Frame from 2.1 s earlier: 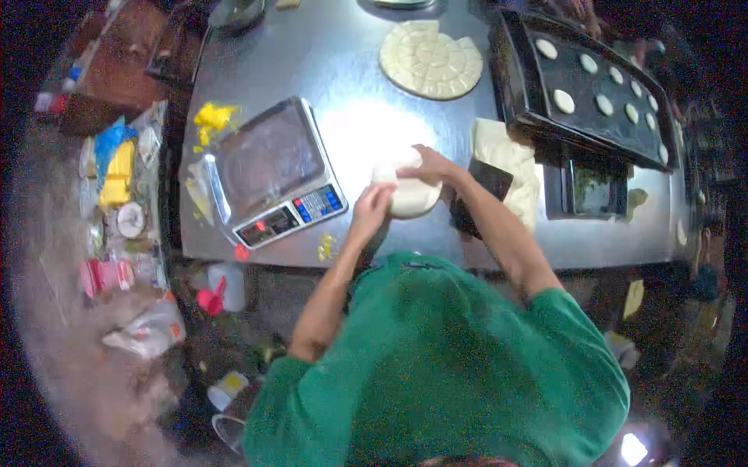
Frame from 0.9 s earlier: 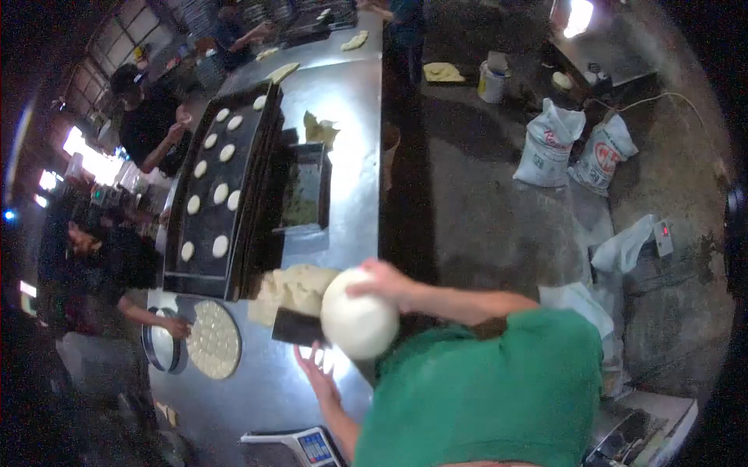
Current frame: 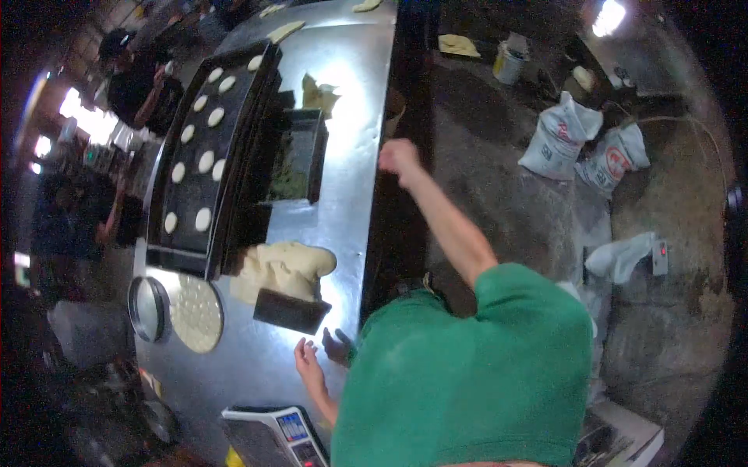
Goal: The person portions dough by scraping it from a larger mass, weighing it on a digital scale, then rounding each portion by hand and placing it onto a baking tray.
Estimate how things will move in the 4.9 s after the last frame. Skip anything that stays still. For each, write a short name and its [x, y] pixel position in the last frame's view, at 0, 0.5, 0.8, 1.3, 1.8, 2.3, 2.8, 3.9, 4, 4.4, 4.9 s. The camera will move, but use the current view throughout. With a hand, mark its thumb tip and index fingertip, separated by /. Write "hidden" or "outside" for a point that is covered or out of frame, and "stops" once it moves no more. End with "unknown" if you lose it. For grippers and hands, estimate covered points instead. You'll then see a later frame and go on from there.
dark rectangular dough scraper: [290, 312] [290, 312] [287, 311] [303, 252] [374, 208] [288, 266] [268, 338] [339, 302] [334, 298] stops
large rough dough mass: [282, 271] [282, 271] [282, 271] [279, 277] [288, 273] [270, 279] [270, 300] [270, 293] stops
pale dough portion: hidden hidden hidden hidden hidden hidden hidden [324, 345] [322, 345] [279, 415] [257, 459]
left hand: [306, 346]/[304, 339] [325, 381]/[320, 376] [325, 388]/[321, 383] [275, 311]/[263, 301] [308, 263]/[302, 249] [301, 323]/[290, 309] [315, 367]/[305, 360] [312, 348]/[298, 353] [309, 356]/[298, 358] [273, 447]/[258, 444] [234, 452]/[224, 447]
right hand: [387, 148]/[382, 152] [295, 295]/[301, 283] [296, 315]/[290, 295] [314, 263]/[304, 247] [370, 211]/[375, 202] [283, 279]/[280, 264] [273, 342]/[264, 336] [331, 307]/[322, 297] [328, 307]/[321, 296] [322, 312]/[316, 301] [324, 308]/[317, 293]

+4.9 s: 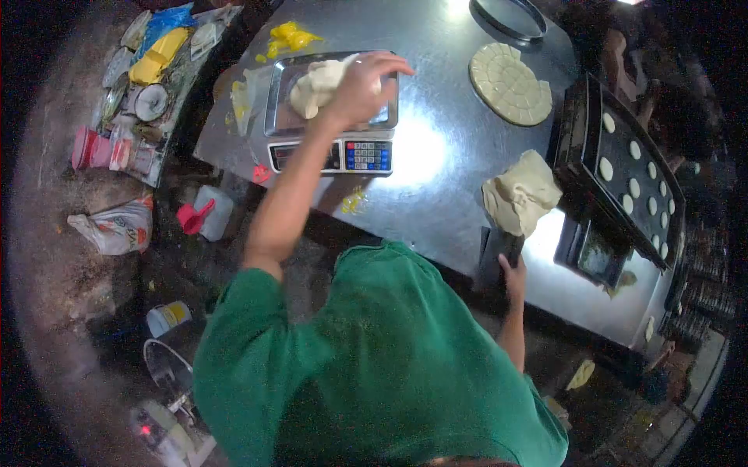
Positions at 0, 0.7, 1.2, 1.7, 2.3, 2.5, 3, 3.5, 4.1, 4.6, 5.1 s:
dark rectangular dough scraper: [498, 259] [499, 261] [521, 283] [550, 222] [514, 195] [521, 190] [522, 190] [534, 167] [522, 184] stops
large rough dough mass: [520, 194] [520, 194] [526, 197] [523, 182] [508, 215] stops
small dough piece: hidden hidden hidden hidden [316, 62] [326, 69] [332, 71] stops
left hand: [396, 88]/[411, 77] [482, 258]/[478, 253] [516, 208]/[515, 195] [506, 206]/[509, 198] [344, 76]/[323, 56] [357, 85]/[342, 59] [471, 214]/[473, 203] [589, 296]/[593, 283] [599, 451]/[612, 446] [598, 432]/[616, 428] [585, 428]/[605, 427]
right hand: [501, 257]/[510, 248] [504, 258]/[513, 251] [527, 275]/[530, 268] [554, 219]/[562, 214] [520, 188]/[531, 185] [535, 183]/[541, 180] [533, 178]/[533, 175] [534, 177]/[533, 175] [534, 175]/[533, 173] stops

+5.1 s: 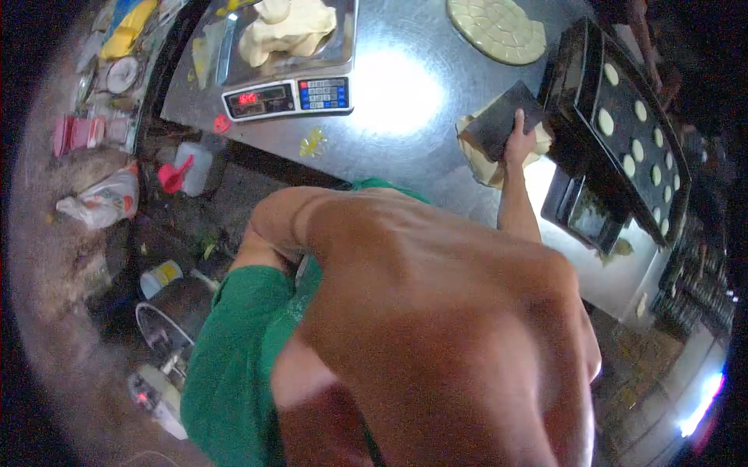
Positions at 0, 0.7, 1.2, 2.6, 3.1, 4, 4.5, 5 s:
left hand: outside outside outside outside outside outside/[604, 459] [547, 351]/[573, 332] [391, 178]/[366, 146]

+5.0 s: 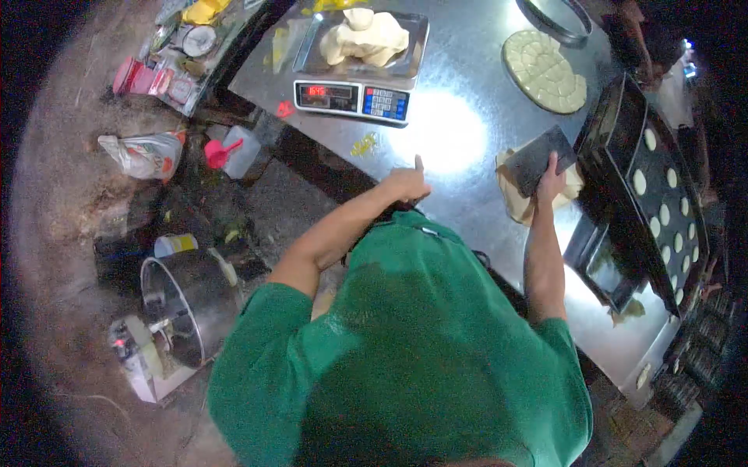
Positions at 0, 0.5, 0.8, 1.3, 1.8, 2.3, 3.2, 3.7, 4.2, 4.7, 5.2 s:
dark rectangular dough scraper: [539, 160] [538, 162] [541, 180] [535, 220] [500, 167] [503, 167] [534, 175] [536, 175] [537, 184] [518, 262] [536, 205]
large rough dough mass: [522, 195] [522, 195] [522, 195] [548, 170] [544, 174] [544, 174] [544, 174] [544, 174] [544, 174] [548, 179] [550, 167]
small dough piece: hidden hidden hidden hidden [460, 155] [354, 29] hidden hidden hidden hidden hidden
left hand: [430, 192]/[413, 159] [438, 191]/[418, 151] [446, 184]/[434, 173] [523, 169]/[521, 151] [466, 145]/[465, 139] [376, 44]/[382, 27] [434, 207]/[432, 171] [436, 205]/[433, 169] [437, 168]/[439, 161] [523, 175]/[525, 173] [512, 188]/[511, 183]
right hand: [555, 153]/[554, 152] [553, 153]/[553, 156] [558, 177]/[558, 174] [545, 211]/[555, 212] [504, 155]/[520, 157] [507, 152]/[518, 154] [547, 167]/[550, 165] [548, 167]/[550, 165] [548, 177]/[553, 178] [534, 260]/[539, 262] [545, 204]/[553, 203]

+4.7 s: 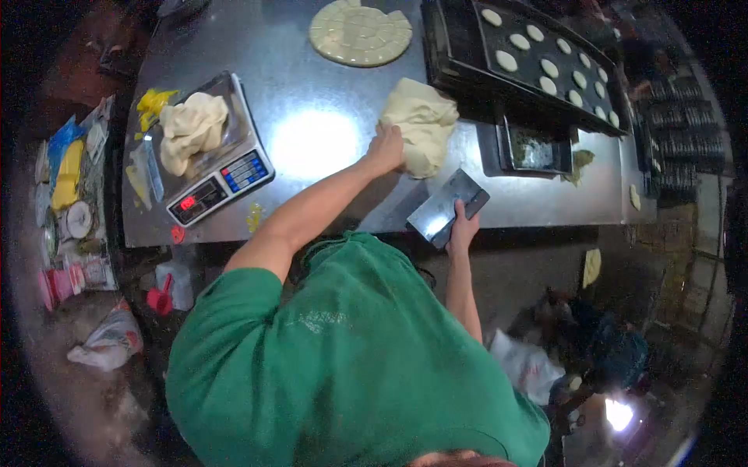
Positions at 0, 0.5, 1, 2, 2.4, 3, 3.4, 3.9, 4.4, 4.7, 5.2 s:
dark rectangular dough scraper: [448, 209] [426, 155] [419, 131] [447, 157] [459, 168] [398, 139] stops
large rough dough mass: [418, 126] [412, 115] [394, 130] [414, 121] [417, 123] [424, 114] stops
pale dough portion: [193, 131] [193, 131] [193, 131] [193, 131] [193, 131] [193, 131] [189, 132] [195, 133] [193, 133] [226, 124] [274, 189]
left hand: [395, 139]/[396, 136] [393, 158]/[390, 154] [227, 145]/[217, 142] [397, 147]/[392, 128] [400, 141]/[399, 137] [246, 138]/[233, 132] [183, 153]/[170, 144] [193, 170]/[190, 162] [207, 158]/[201, 152] [223, 154]/[216, 144] [241, 159]/[281, 146]
right hand: [458, 199]/[465, 196] [430, 150]/[438, 142] [418, 120]/[426, 113] [457, 144]/[459, 139] [470, 155]/[476, 148] [424, 126]/[437, 117] [268, 97]/[272, 85] [192, 143]/[166, 133] [188, 122]/[185, 108] [195, 90]/[198, 89] [278, 160]/[267, 149]

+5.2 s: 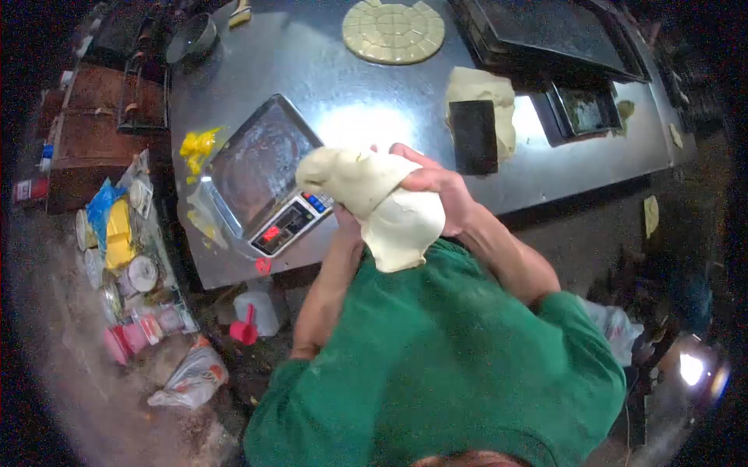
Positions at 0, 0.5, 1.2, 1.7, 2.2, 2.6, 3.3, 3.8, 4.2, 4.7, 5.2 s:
pale dough portion: [376, 201] [406, 168] [429, 184] [436, 189] [498, 187] [492, 207] [486, 228] [456, 217] [435, 219] [315, 3] [350, 91]
left hand: [344, 178]/[382, 157] [373, 156]/[394, 149] [349, 198]/[358, 192] [389, 182]/[416, 165] [493, 190]/[478, 155] [506, 198]/[489, 173] [492, 203]/[472, 165] [445, 204]/[459, 184] [442, 173]/[443, 151] outside [368, 100]/[359, 83]
right hand: [406, 173]/[384, 163] [433, 152]/[412, 147] [414, 184]/[418, 177] [504, 145]/[447, 160] [547, 152]/[510, 152] [532, 169]/[513, 166] [499, 206]/[479, 204] [467, 190]/[454, 173] [441, 180]/[414, 166] [321, 6]/outside [398, 83]/[392, 82]

